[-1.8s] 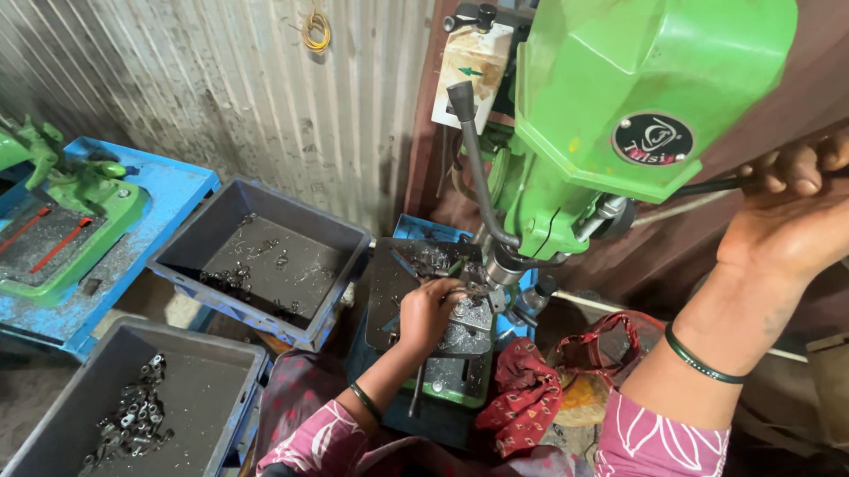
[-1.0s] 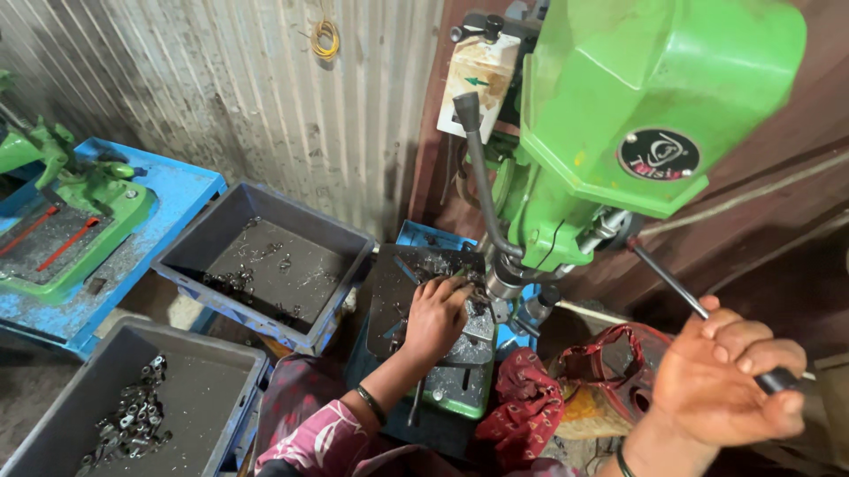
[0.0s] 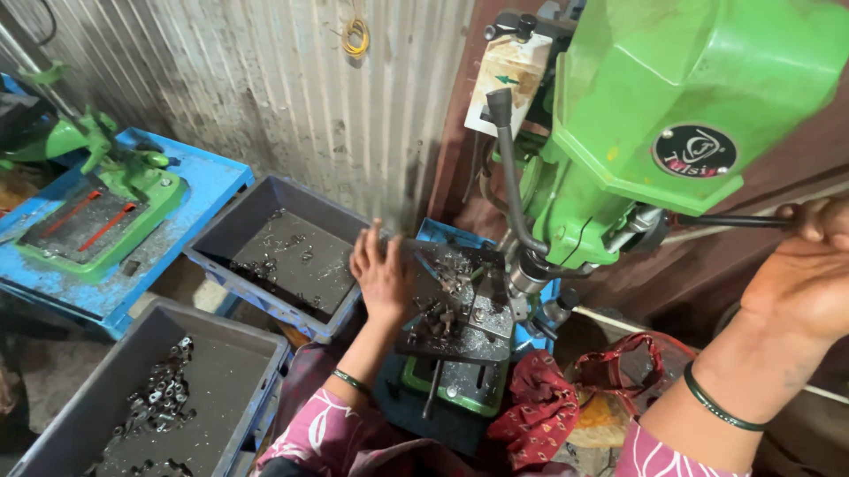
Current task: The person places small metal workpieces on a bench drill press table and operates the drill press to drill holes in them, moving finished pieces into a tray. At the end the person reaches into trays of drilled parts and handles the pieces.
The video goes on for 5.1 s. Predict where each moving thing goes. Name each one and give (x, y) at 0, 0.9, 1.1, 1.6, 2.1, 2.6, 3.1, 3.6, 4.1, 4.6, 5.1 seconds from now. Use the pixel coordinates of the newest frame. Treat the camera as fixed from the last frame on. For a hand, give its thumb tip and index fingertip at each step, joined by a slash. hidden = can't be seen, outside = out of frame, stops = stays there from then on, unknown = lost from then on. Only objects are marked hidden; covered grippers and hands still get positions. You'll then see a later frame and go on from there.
black drill press feed lever: (776, 223) (773, 230) (771, 233) (771, 233) (760, 283) (728, 322) (777, 219) (771, 245) (729, 322) (782, 228) (783, 229)
small metal workpiece: hidden hidden (471, 284) (485, 286) (492, 293) (490, 295) (495, 296) (495, 299) (495, 294) hidden hidden
left hand: (416, 261)/(412, 240) (448, 279)/(450, 268) (468, 284)/(467, 274) (483, 297)/(485, 285) (481, 303)/(481, 289) (484, 296)/(479, 291) (483, 295)/(475, 294) (486, 308)/(487, 295) (479, 308)/(490, 285) (444, 280)/(452, 274) (459, 262)/(456, 249)
right hand: outside/(831, 265) outside/(835, 282) outside/(832, 285) outside/(827, 287) outside/(795, 353) (832, 410)/(760, 384) outside outside/(838, 291) (814, 406)/(754, 395) outside/(842, 280) outside/(843, 275)

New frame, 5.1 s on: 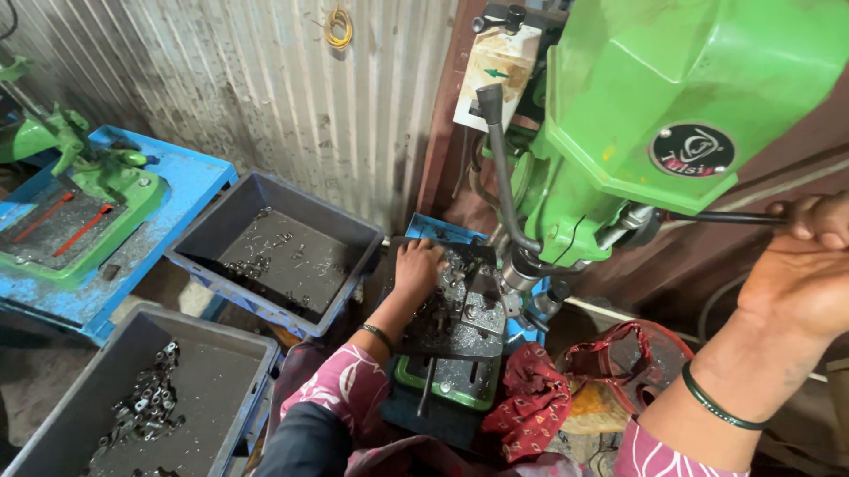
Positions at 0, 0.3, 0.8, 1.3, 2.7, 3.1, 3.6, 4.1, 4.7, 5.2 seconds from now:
black drill press feed lever: (769, 219) (761, 223) (759, 228) (718, 312) (771, 220) (765, 249) (723, 314) (779, 219) stops
small metal workpiece: hidden hidden (484, 293) (485, 292) (487, 300) (491, 291) (490, 290) (489, 290) (500, 323) (365, 247)
left hand: (451, 258)/(447, 245) (455, 276)/(453, 253) (497, 303)/(484, 285) (492, 303)/(482, 287) (479, 311)/(473, 301) (487, 298)/(483, 288) (486, 294)/(481, 281) (481, 301)/(475, 291) (492, 323)/(495, 326) (392, 259)/(408, 261)
right hand: outside/(827, 263) outside/(828, 260) outside/(820, 269) (818, 409)/(743, 383) outside/(835, 265) outside/(818, 301) (824, 406)/(752, 377) outside/(843, 269) outside/(838, 270) outside/(836, 277)

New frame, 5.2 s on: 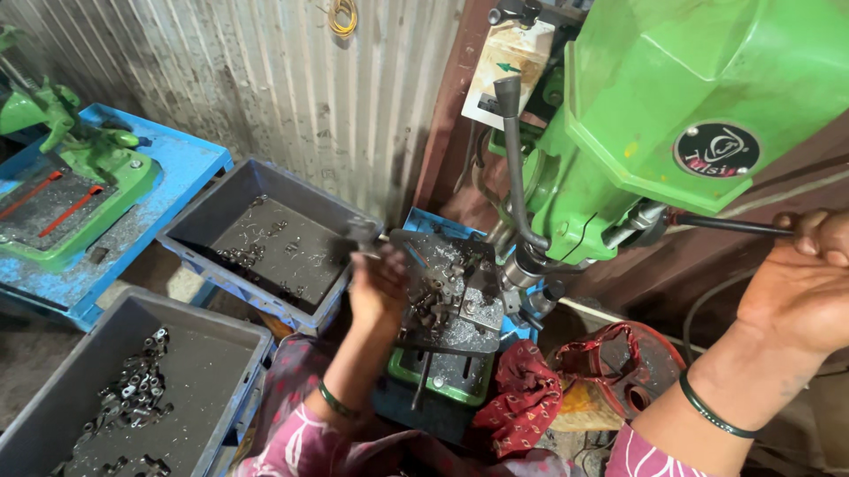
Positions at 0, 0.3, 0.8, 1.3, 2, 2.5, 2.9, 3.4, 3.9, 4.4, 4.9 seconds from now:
black drill press feed lever: (776, 231) (773, 232) (768, 234) (764, 232) (714, 309) (715, 313) (766, 198) (760, 211) (711, 312) (747, 274) (758, 214)
small metal workpiece: hidden hidden (456, 276) (485, 287) (484, 289) (484, 286) (484, 283) (484, 290) (483, 288) (484, 283) (265, 242)
left hand: (390, 252)/(406, 254) (451, 258)/(441, 253) (466, 286)/(463, 268) (483, 302)/(476, 282) (487, 295)/(474, 286) (470, 291)/(468, 282) (481, 283)/(467, 291) (478, 302)/(469, 293) (476, 284)/(472, 273) (473, 289)/(471, 274) (413, 271)/(406, 247)
right hand: outside/(827, 284) outside/(826, 281) outside/(829, 271) outside/(819, 275) (821, 382)/(754, 370) (811, 399)/(742, 379) outside/(841, 221) outside/(837, 234) (809, 397)/(736, 375) outside/(792, 321) outside/(818, 255)

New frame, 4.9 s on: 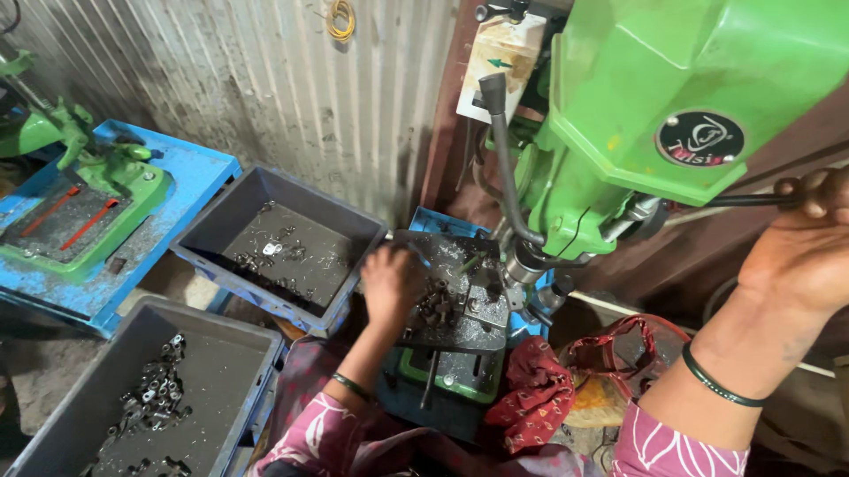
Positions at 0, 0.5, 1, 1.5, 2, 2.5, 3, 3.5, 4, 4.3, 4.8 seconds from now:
black drill press feed lever: (769, 200) (771, 204) (768, 204) (725, 302) (754, 277) (772, 188) (770, 189) (773, 191) (727, 302) (730, 301) (771, 191)
small metal workpiece: hidden (467, 280) (492, 287) (491, 286) (491, 285) (487, 289) (488, 288) (491, 287) (491, 283) (492, 281) hidden
left hand: (419, 271)/(411, 248) (469, 286)/(461, 273) (501, 296)/(489, 283) (491, 291)/(484, 281) (483, 283)/(479, 283) (479, 291)/(474, 281) (479, 291)/(479, 281) (480, 293)/(479, 286) (478, 300)/(486, 274) (473, 297)/(486, 272) (429, 262)/(431, 257)
right hand: outside/(835, 241) outside/(838, 250) outside/(835, 245) outside/(751, 375) outside/(801, 318) outside outside/(841, 188) outside/(841, 196) outside/(769, 354) outside/(757, 363) outside/(829, 223)

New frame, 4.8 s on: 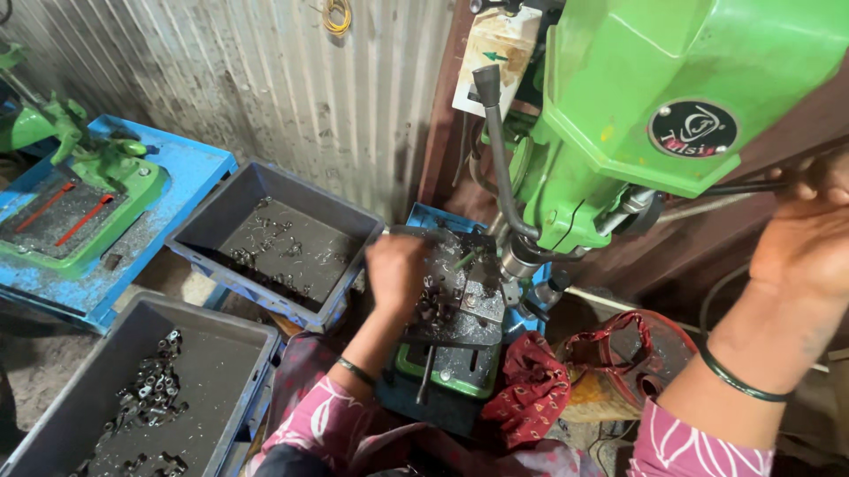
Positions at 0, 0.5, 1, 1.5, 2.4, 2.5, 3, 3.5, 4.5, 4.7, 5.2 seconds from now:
black drill press feed lever: (767, 186) (769, 189) (771, 189) (768, 192) (720, 296) (738, 277) (770, 181) (770, 180) (725, 299) (724, 296) hidden
small metal workpiece: hidden hidden (469, 275) (486, 285) (485, 281) (485, 281) (475, 280) (491, 281) (492, 278) (490, 277) hidden
left hand: (426, 258)/(428, 253) (446, 315)/(443, 291) (463, 274)/(462, 269) (475, 294)/(476, 282) (451, 265)/(447, 252) (452, 264)/(447, 252) (470, 279)/(470, 276) (488, 294)/(484, 278) (483, 286)/(484, 275) (484, 288)/(485, 276) (447, 267)/(446, 260)
right hand: outside/(824, 218) outside/(830, 229) outside/(827, 216) outside/(824, 215) (833, 396)/(752, 351) outside/(786, 322) outside outside (837, 375)/(770, 376) (836, 369)/(769, 371) unknown

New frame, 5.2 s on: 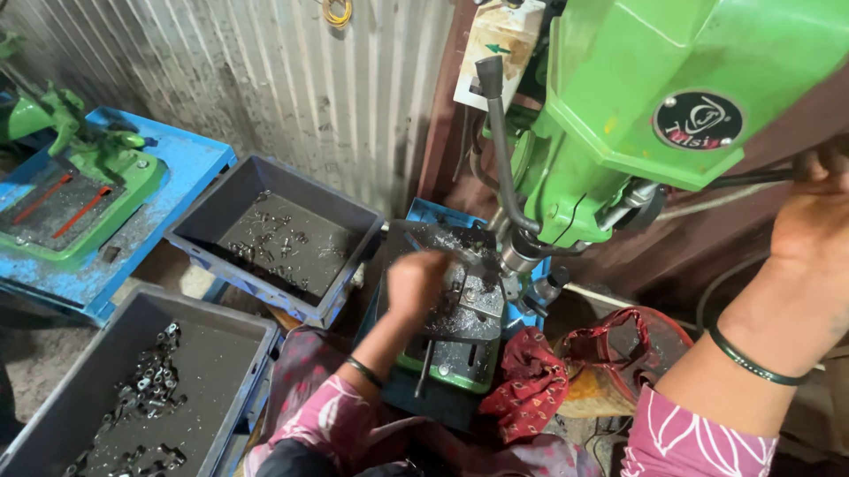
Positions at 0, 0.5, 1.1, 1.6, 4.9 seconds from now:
black drill press feed lever: hidden hidden (770, 190) (729, 285) hidden
left hand: (447, 261)/(446, 255) (437, 277)/(443, 263) (492, 280)/(488, 266) (490, 283)/(474, 247) (488, 284)/(487, 273)

